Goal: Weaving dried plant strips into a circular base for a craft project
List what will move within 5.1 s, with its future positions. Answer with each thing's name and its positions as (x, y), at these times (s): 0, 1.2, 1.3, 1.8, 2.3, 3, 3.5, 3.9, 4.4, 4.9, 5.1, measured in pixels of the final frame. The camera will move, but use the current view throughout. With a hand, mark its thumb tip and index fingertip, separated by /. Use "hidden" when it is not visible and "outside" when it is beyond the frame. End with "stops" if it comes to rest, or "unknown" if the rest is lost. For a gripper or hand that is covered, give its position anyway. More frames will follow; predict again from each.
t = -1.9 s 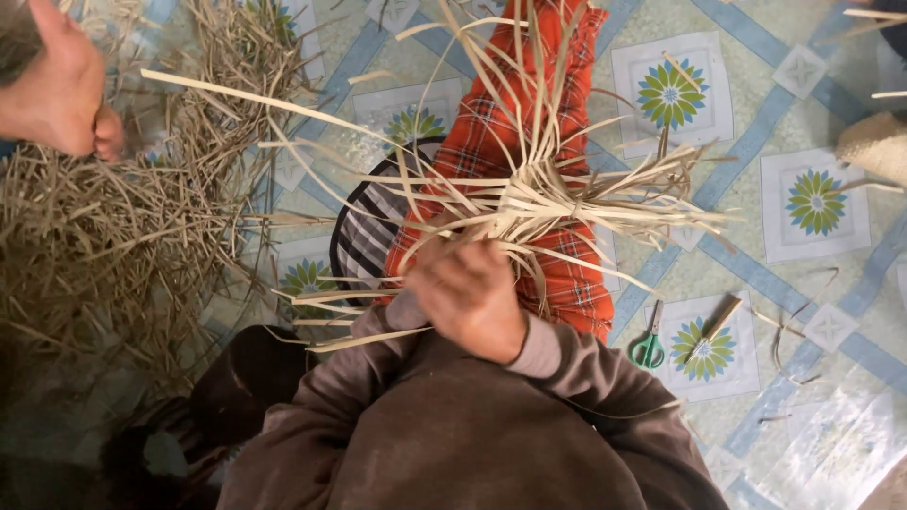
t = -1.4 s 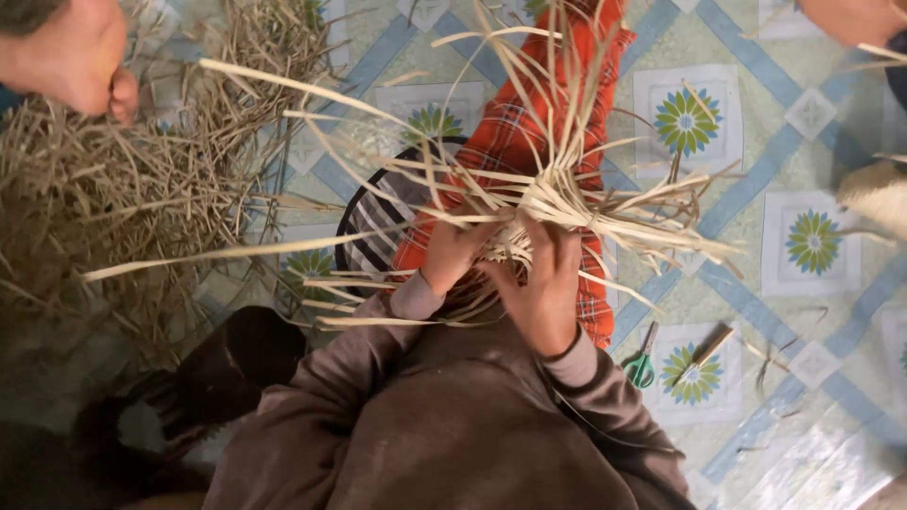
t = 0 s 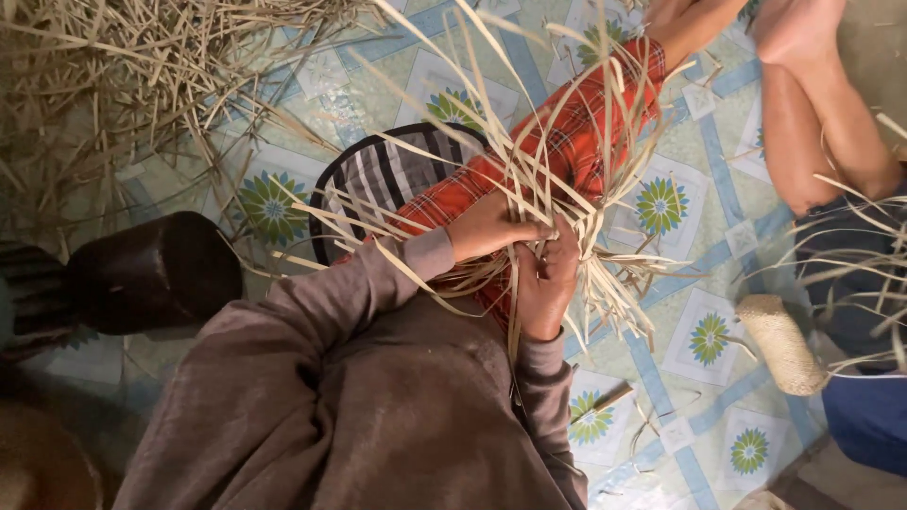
partly woven bundle of dried plant strips: (564, 227) (558, 229) (557, 228) (551, 231) (547, 229) (551, 232) stops
left hand: (547, 228)/(525, 243) (512, 235)/(504, 229) (512, 231)/(504, 230) (511, 228)/(507, 227) (506, 230)/(507, 233) (517, 239)/(512, 227) (521, 240)/(494, 243) (524, 237)/(506, 238) (522, 241)/(507, 240) (523, 239)/(490, 237) (524, 241)/(503, 239)
right hand: (530, 241)/(567, 215) (526, 236)/(531, 216) (524, 238)/(531, 218) (559, 234)/(558, 227) (500, 247)/(496, 245) (462, 259)/(465, 256) (470, 260)/(464, 254) (475, 259)/(466, 246) (470, 253)/(465, 241) stops

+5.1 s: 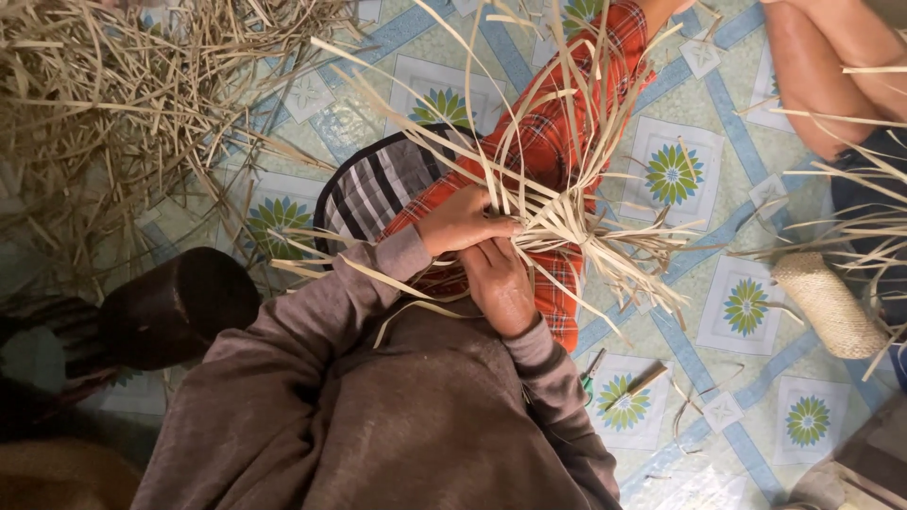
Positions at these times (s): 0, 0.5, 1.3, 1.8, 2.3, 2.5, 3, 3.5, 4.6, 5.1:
partly woven bundle of dried plant strips: (546, 224) (545, 215) (515, 217) (513, 217) (512, 215) (512, 217) (519, 220) (519, 220) (515, 215) (515, 232)
left hand: (515, 230)/(496, 231) (516, 205)/(508, 205) (489, 220)/(490, 209) (467, 226)/(476, 219) (492, 205)/(489, 205) (493, 214)/(496, 206) (494, 213)/(502, 208) (501, 211)/(508, 205) (499, 209)/(506, 199) (498, 214)/(503, 219)
right hand: (462, 251)/(459, 240) (464, 245)/(460, 239) (519, 209)/(502, 192) (506, 199)/(494, 201) (502, 198)/(495, 196) (503, 198)/(500, 197) (511, 203)/(510, 200) (499, 201)/(520, 203) (500, 189)/(523, 195) (515, 227)/(509, 227)

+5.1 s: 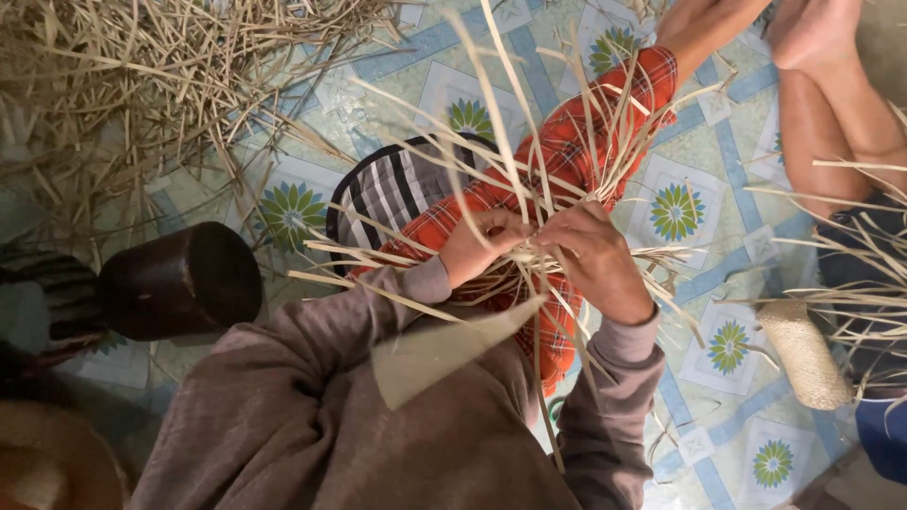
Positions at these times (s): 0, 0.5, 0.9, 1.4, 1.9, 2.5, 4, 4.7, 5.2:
partly woven bundle of dried plant strips: (539, 249) (538, 249) (547, 248) (546, 247) (561, 230) (558, 244) (551, 236) (549, 247) (547, 252)
left hand: (523, 230)/(526, 235) (534, 234)/(533, 236) (544, 237)/(542, 243) (540, 230)/(536, 237) (545, 228)/(539, 230) (549, 251)/(548, 245) (523, 239)/(513, 237) (523, 240)/(522, 238) (527, 241)/(529, 242)
right hand: (541, 244)/(536, 244) (536, 235)/(547, 232) (551, 212)/(549, 209) (556, 223)/(559, 226) (525, 258)/(509, 263) (552, 250)/(556, 234) (538, 253)/(556, 225) (536, 253)/(531, 246) (534, 234)/(545, 224)

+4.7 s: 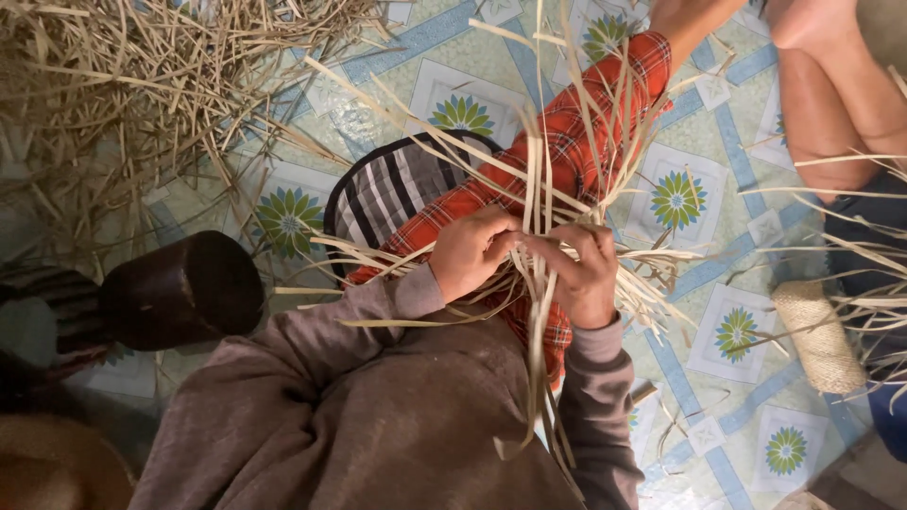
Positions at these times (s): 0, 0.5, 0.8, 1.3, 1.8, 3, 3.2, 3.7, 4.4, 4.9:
left hand: (519, 234)/(519, 233) (523, 235)/(526, 237) (523, 236)/(530, 234) (524, 234)/(531, 233) (527, 238)/(532, 229) (536, 240)/(534, 231) (534, 240)/(534, 242) (527, 238)/(527, 243) (530, 244)/(520, 251) (528, 226)/(485, 238)
right hand: (534, 248)/(527, 240) (530, 228)/(540, 218) (543, 222)/(549, 224) (542, 243)/(541, 238) (544, 232)/(546, 219) (539, 219)/(558, 213) (537, 233)/(551, 232) (546, 257)/(545, 257) (549, 217)/(550, 221) (584, 505)/(517, 459)

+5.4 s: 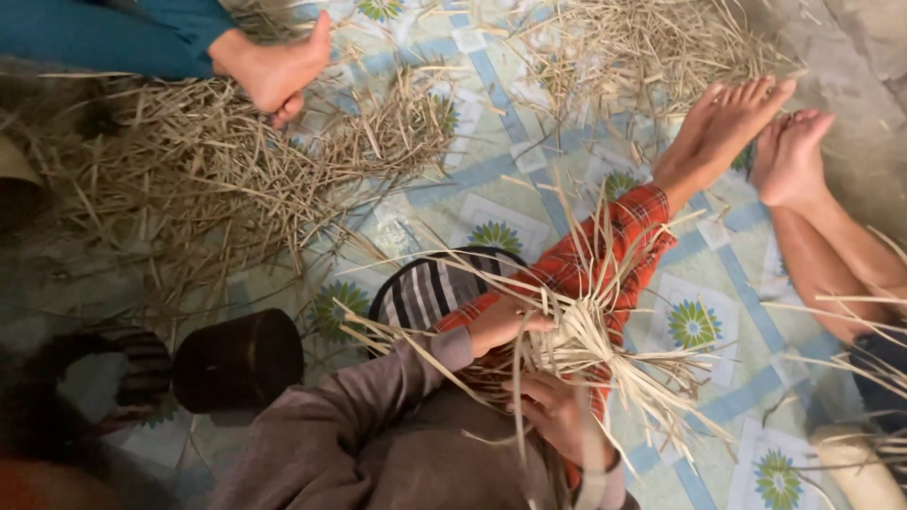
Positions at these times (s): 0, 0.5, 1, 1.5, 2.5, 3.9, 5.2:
partly woven bundle of dried plant strips: (574, 337) (569, 344) (574, 338) (577, 341) (572, 343) (557, 327) (570, 330)
left hand: (556, 320)/(549, 332) (562, 316)/(523, 324) (570, 330)/(540, 348) (556, 338)/(521, 342) (559, 333)/(528, 345) (522, 313)/(518, 313) (531, 323)/(535, 319)
right hand: (509, 405)/(505, 384) (543, 400)/(535, 385) (538, 346)/(532, 348) (482, 357)/(488, 358) (475, 356)/(480, 365) (539, 354)/(551, 344) (569, 348)/(582, 342)

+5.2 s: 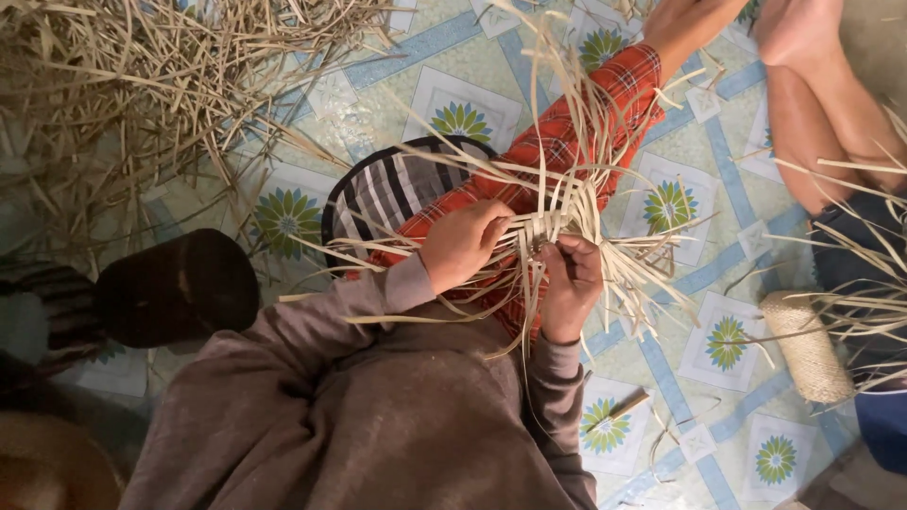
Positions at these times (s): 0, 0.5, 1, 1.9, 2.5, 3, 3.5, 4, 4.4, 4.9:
partly woven bundle of dried plant strips: (550, 227) (551, 225) (552, 226) (546, 224) (559, 239) (555, 247) stops
left hand: (507, 222)/(511, 217) (518, 221)/(522, 223) (522, 241)/(522, 225) (505, 209)/(500, 209) (535, 248)/(530, 253) (527, 251)/(537, 230) (529, 255)/(538, 245) (533, 261)/(538, 257) (529, 244)/(527, 255) (525, 252)/(527, 254)
right hand: (549, 245)/(563, 238) (548, 242)/(556, 237) (542, 242)/(568, 227) (517, 253)/(512, 261) (524, 280)/(528, 270) (548, 273)/(548, 272) (548, 270)/(542, 280) (545, 268)/(537, 280) stops

